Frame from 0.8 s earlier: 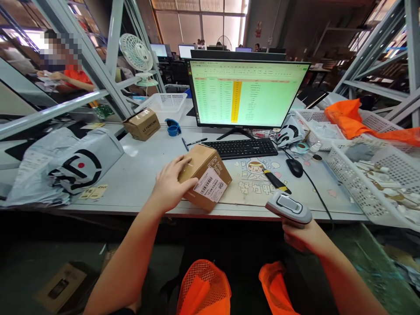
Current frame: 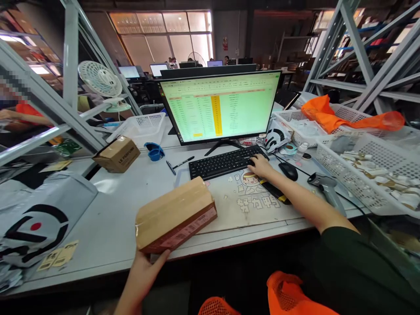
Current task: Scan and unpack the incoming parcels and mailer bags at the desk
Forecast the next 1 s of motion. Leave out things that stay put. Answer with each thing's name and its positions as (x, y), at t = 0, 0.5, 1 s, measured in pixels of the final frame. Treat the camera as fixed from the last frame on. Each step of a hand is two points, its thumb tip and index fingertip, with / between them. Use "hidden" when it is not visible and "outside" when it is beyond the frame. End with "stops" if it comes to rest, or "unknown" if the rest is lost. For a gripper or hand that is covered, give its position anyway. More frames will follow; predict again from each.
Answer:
left hand: (169, 248)/(157, 231) (140, 226)/(133, 215) (182, 236)/(175, 225)
right hand: (250, 165)/(251, 160) (239, 161)/(243, 156) (245, 165)/(248, 160)

